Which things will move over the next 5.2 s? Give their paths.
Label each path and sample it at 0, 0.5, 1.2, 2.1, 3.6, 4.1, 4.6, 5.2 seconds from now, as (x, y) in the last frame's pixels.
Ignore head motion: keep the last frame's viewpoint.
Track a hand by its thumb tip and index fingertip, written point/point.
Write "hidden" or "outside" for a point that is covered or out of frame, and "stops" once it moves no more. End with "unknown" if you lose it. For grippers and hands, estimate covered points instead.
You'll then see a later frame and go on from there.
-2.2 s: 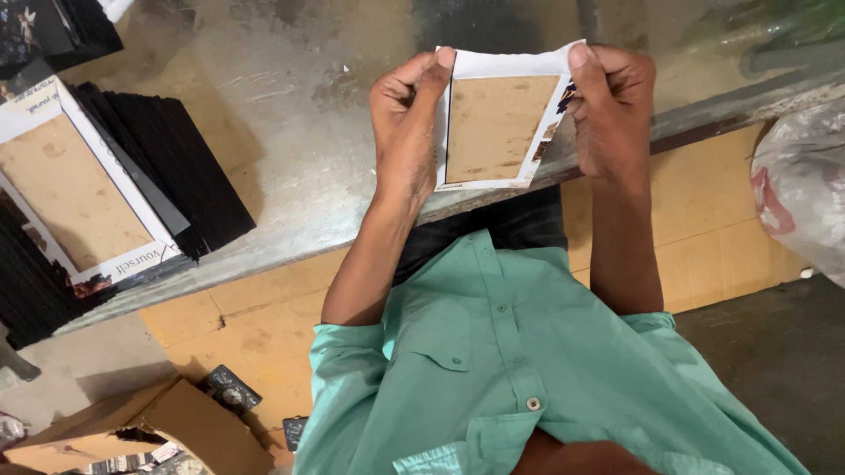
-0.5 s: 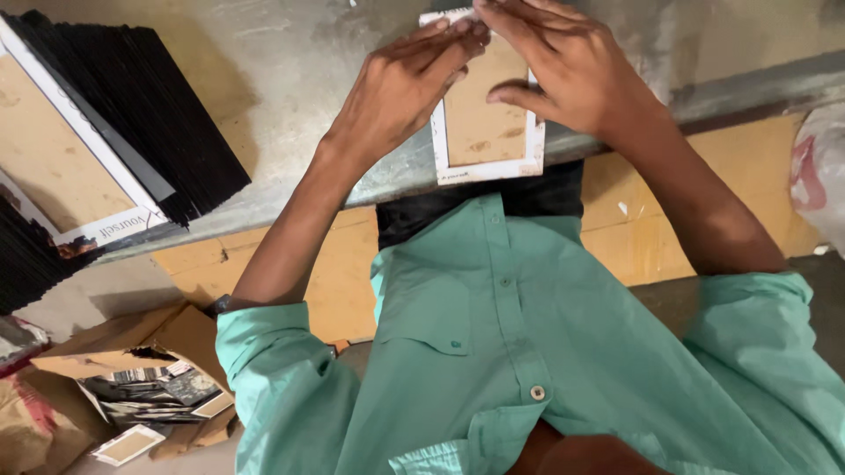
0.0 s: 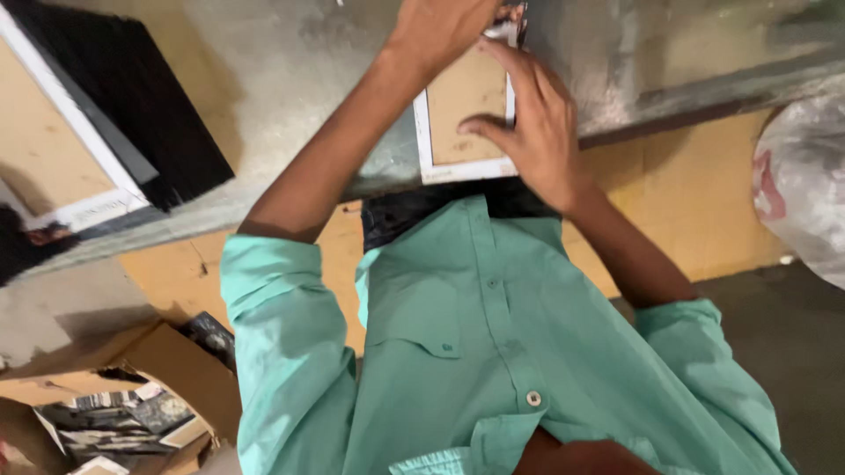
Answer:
cardboard cover wrapped in butterfly-print paper: (469, 95) (457, 122) (111, 147) (8, 160) (64, 208) stops
right hand: (458, 126)/(491, 39) (446, 134)/(559, 25) (468, 118)/(559, 35) (489, 110)/(542, 51) (504, 123)/(550, 66) (753, 110)/(783, 21) (582, 182)/(654, 142) (529, 161)/(574, 141)

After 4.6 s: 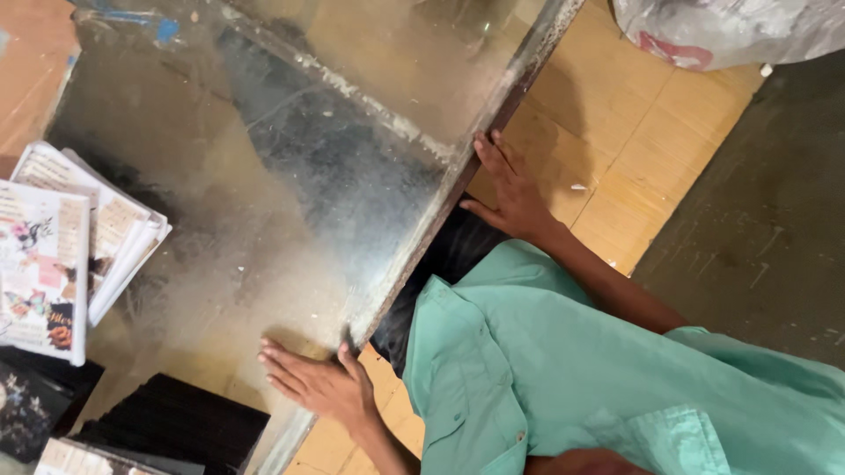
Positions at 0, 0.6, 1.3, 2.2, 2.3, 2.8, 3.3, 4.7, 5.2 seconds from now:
left hand: (333, 350)/(269, 351) (283, 371)/(226, 381) (269, 398)/(215, 374) (347, 380)/(274, 351) (353, 363)/(281, 334) (395, 330)/(334, 259) (299, 390)/(277, 374) unknown
right hand: (464, 204)/(480, 140) (445, 199)/(463, 157) (547, 162)/(512, 158) (487, 218)/(514, 141) (476, 216)/(504, 144) (440, 211)/(458, 135) (319, 155)/(283, 109) unknown

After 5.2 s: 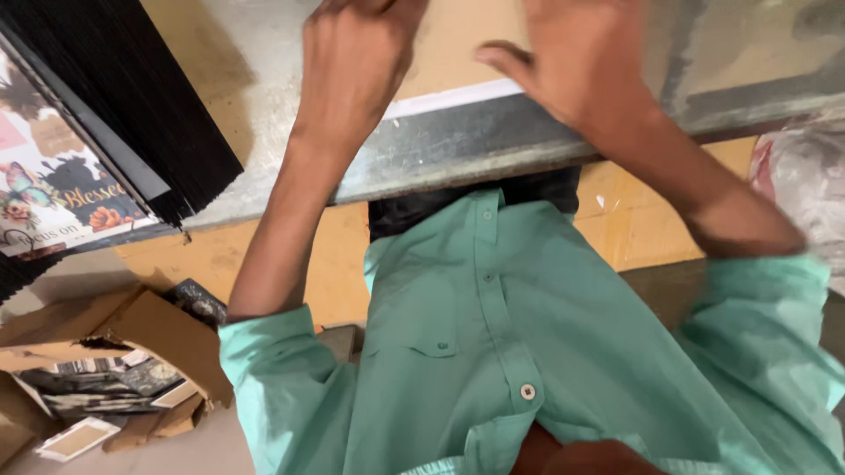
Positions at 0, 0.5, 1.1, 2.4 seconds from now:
cardboard cover wrapped in butterfly-print paper: (462, 40) (465, 41) (508, 85) (552, 84)
right hand: (491, 65)/(526, 16) (469, 90)/outside (552, 73)/(553, 27) (547, 142)/(701, 50)

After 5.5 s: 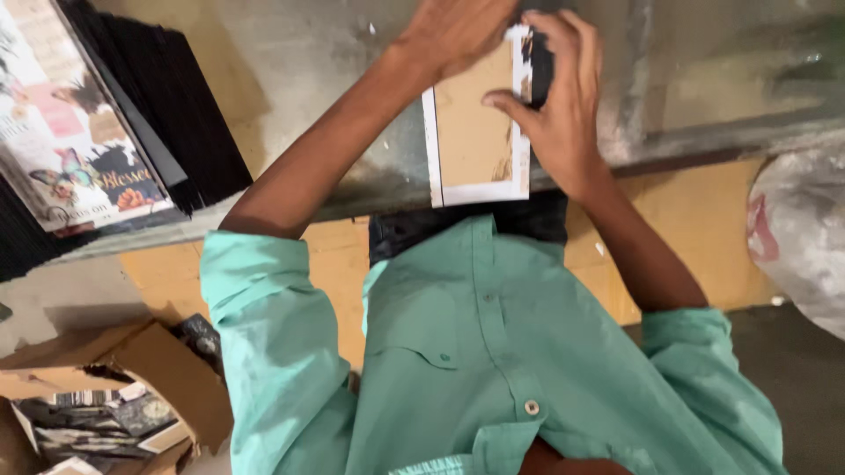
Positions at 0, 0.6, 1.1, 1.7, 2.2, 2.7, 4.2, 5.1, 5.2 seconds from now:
cardboard cover wrapped in butterfly-print paper: (478, 116) (480, 105) (601, 47) (518, 88) (515, 104) (510, 109) (494, 111) stops
left hand: (508, 20)/(509, 11) outside (457, 116)/(515, 52) (451, 15)/(487, 22) (478, 35)/(484, 10) (476, 40)/(479, 19) (560, 20)/(528, 28) (552, 34)/(545, 11) (549, 13)/(540, 17)
right hand: (485, 101)/(536, 23) (462, 166)/(566, 43) (658, 86)/(675, 6) (620, 10)/(585, 42) (595, 34)/(595, 20) (589, 38)/(582, 45) (574, 30)/(580, 83) (548, 39)/(570, 73) (576, 25)/(556, 54)

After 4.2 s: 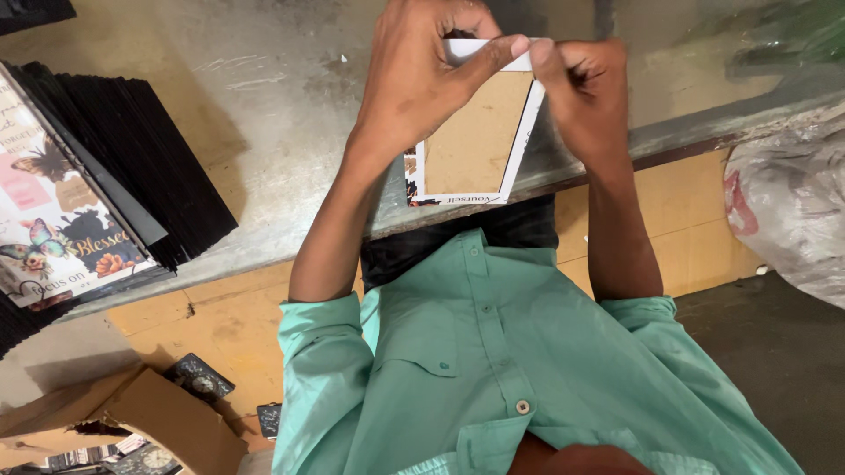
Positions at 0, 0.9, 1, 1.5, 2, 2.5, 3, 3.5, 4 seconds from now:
cardboard cover wrapped in butterfly-print paper: (469, 129) (470, 131) (469, 129) (468, 128) (476, 119) (458, 135) (455, 130) (444, 115) (431, 134)
left hand: (523, 41)/(495, 50) (517, 55)/(509, 34) (512, 35)/(504, 39) (514, 30)/(500, 27) (423, 50)/(436, 36) (437, 108)/(437, 44) (436, 105)/(439, 77) unknown
right hand: (539, 48)/(550, 96) (516, 57)/(540, 87) (541, 43)/(525, 70) (512, 65)/(521, 70) (539, 71)/(527, 45) (496, 77)/(494, 66) (465, 146)/(462, 63) (456, 121)/(462, 69) (448, 136)/(555, 46)

